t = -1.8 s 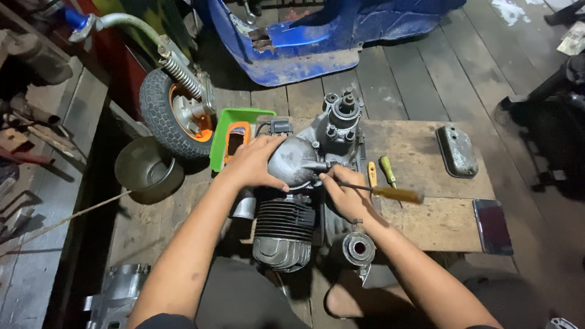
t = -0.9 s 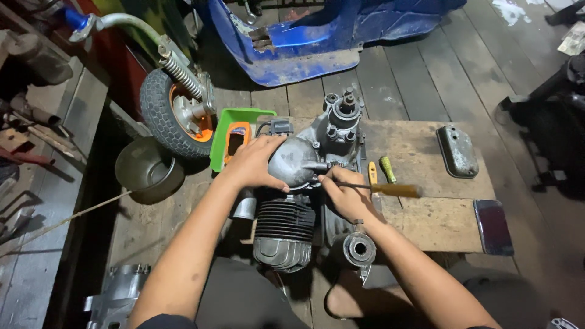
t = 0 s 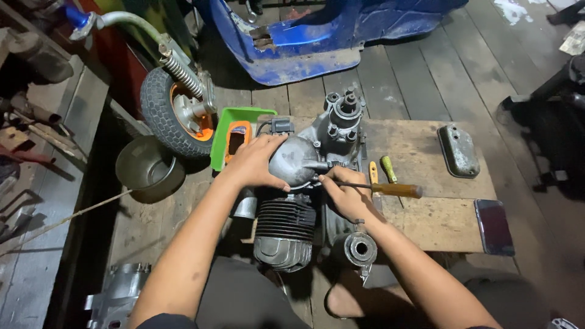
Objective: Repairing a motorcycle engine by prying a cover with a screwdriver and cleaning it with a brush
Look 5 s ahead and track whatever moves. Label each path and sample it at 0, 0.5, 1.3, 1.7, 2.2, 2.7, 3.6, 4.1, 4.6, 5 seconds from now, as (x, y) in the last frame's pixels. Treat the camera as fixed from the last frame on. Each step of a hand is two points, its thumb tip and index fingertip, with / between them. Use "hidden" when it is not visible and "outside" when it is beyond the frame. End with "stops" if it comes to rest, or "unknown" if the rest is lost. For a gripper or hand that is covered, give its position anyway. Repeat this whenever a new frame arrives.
right hand: (323, 175)/(326, 182) (319, 180)/(322, 183) (319, 180)/(325, 187) (319, 180)/(325, 186) (319, 182)/(323, 187) (318, 179)/(321, 185) (316, 182)/(317, 182) (318, 181)/(320, 185) (312, 182)/(313, 183) (312, 183)/(314, 184)

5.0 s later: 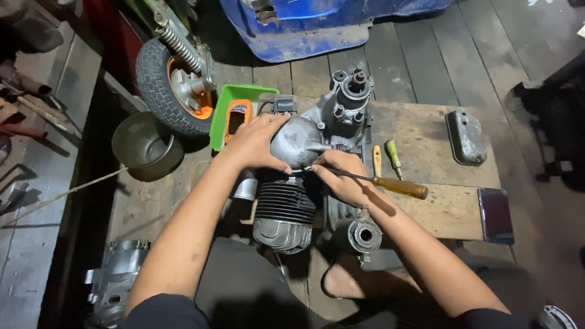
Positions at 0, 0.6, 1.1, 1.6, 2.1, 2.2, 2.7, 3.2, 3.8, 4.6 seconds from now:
screwdriver with amber handle: (378, 180) (378, 180) (380, 179) (382, 175) (383, 175) (382, 181) (350, 138) (419, 148) (340, 152) (275, 123)
left hand: (291, 175)/(291, 116) (291, 174)/(291, 115) (291, 175)/(290, 116) (291, 174)/(291, 117) (291, 174)/(291, 116) (291, 174)/(290, 116) (290, 175)/(290, 116) (290, 174)/(290, 116) (340, 168)/(348, 136) (288, 123)/(290, 118)
right hand: (315, 166)/(317, 167) (315, 164)/(315, 165) (317, 165)/(319, 167) (324, 160)/(328, 166) (325, 158)/(328, 166) (328, 156)/(331, 163) (323, 151)/(328, 155) (350, 141)/(353, 149) (316, 161)/(316, 161) (372, 190)/(386, 185)

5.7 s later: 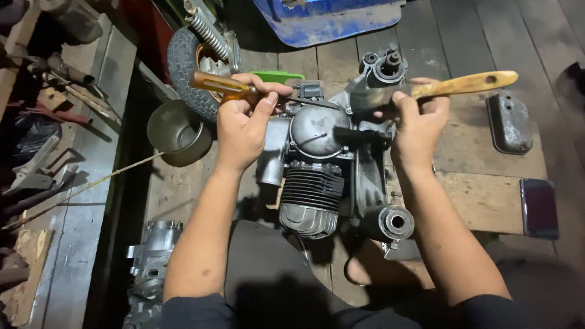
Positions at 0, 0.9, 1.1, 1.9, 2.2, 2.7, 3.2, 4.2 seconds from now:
screwdriver with amber handle: (265, 93) (252, 85) (239, 81) (99, 109) (80, 134) (76, 132) (133, 121) (200, 88)
paintbrush with yellow wooden handle: (426, 90) (399, 96) (416, 92) (258, 62) (217, 79) (213, 86) (283, 66) (353, 88)
left hand: (271, 92)/(264, 90) (256, 80)/(246, 79) (246, 78)/(237, 75) (125, 99)/(127, 119) (95, 121)/(98, 141) (90, 122)/(94, 137) (148, 110)/(141, 114) (209, 81)/(207, 80)
right hand: (393, 94)/(413, 82) (367, 96)/(375, 96) (398, 88)/(399, 90) (245, 69)/(254, 69) (206, 92)/(215, 93) (198, 104)/(206, 106) (263, 86)/(268, 72) (328, 101)/(334, 101)

